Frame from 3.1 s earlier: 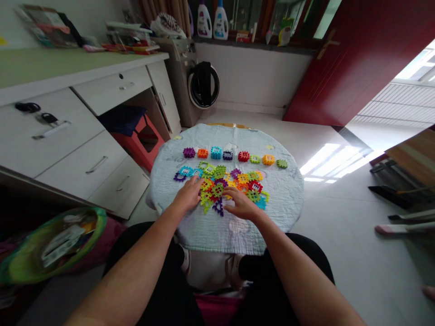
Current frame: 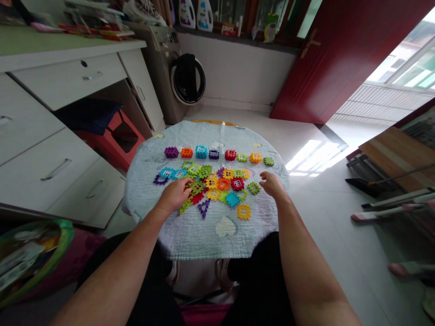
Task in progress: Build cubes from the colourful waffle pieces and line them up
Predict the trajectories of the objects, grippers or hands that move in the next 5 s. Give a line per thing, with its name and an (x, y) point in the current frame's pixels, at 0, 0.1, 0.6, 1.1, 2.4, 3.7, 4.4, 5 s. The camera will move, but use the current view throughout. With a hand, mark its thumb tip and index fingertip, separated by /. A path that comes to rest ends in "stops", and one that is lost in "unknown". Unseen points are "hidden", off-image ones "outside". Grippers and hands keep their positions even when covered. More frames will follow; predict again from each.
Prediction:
lime green square waffle piece: (240, 173) (240, 173) (238, 174) (241, 173) hidden (241, 156) stops
left hand: (190, 188)/(194, 183) (190, 188)/(194, 183) (191, 188)/(195, 183) (192, 188)/(195, 183) (214, 185)/(210, 187) (201, 178)/(200, 176) stops
right hand: (261, 183)/(259, 176) (264, 178)/(262, 173) (238, 177)/(239, 167) (242, 173)/(241, 169) (207, 196)/(208, 179) (243, 160)/(241, 155) (250, 167)/(247, 162) (242, 161)/(240, 155)

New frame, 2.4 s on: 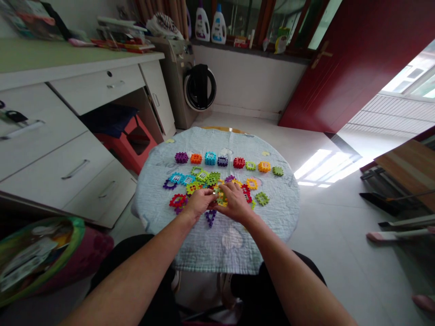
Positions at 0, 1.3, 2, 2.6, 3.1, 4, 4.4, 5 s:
dark green square waffle piece: (262, 198) (262, 198) (262, 198) (262, 198) (262, 198) (262, 196) (261, 196) (273, 183)
lime green square waffle piece: hidden (249, 164) (249, 164) (248, 164) (259, 168) (250, 166) stops
left hand: (223, 195)/(218, 196) (211, 186)/(209, 184) (210, 187)/(209, 184) (209, 185)/(207, 183) (210, 186)/(209, 184) (214, 190)/(212, 187) stops
right hand: (215, 205)/(217, 188) (251, 169)/(250, 163) (258, 177)/(256, 171) (250, 169)/(248, 164) (257, 174)/(261, 167) (257, 199)/(265, 192) (256, 200)/(265, 195) (270, 187)/(274, 179)

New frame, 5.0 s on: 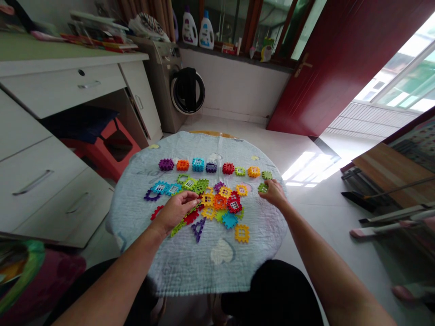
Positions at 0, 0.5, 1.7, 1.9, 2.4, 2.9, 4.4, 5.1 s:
dark green square waffle piece: (263, 188) (266, 174) stops
solid blue square waffle piece: (230, 220) (230, 220) (230, 220) (230, 220) (230, 220) (230, 220) (251, 212) (250, 200)
left hand: (200, 201)/(199, 197) (198, 199)/(197, 197) (178, 200)/(184, 198) (168, 198)/(175, 196) (173, 202)/(176, 193) (181, 207)/(185, 198) (171, 200)/(177, 193) (147, 197)/(151, 191)
right hand: (260, 192)/(264, 184) (268, 179)/(266, 170) (239, 198)/(238, 186) (222, 227)/(218, 213) (228, 220)/(221, 214) (239, 212)/(230, 213) (254, 212)/(254, 201) (247, 208)/(248, 194)

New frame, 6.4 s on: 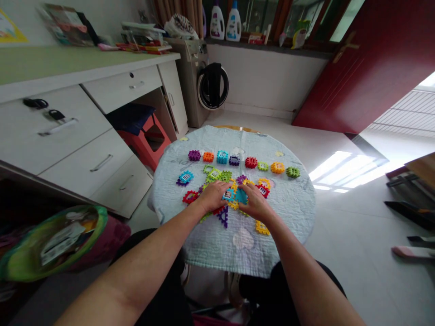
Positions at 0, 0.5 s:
solid blue square waffle piece: (241, 196) (228, 196)
left hand: (228, 202)/(233, 188) (211, 184)/(219, 175)
right hand: (241, 203)/(237, 189) (230, 201)/(225, 187)

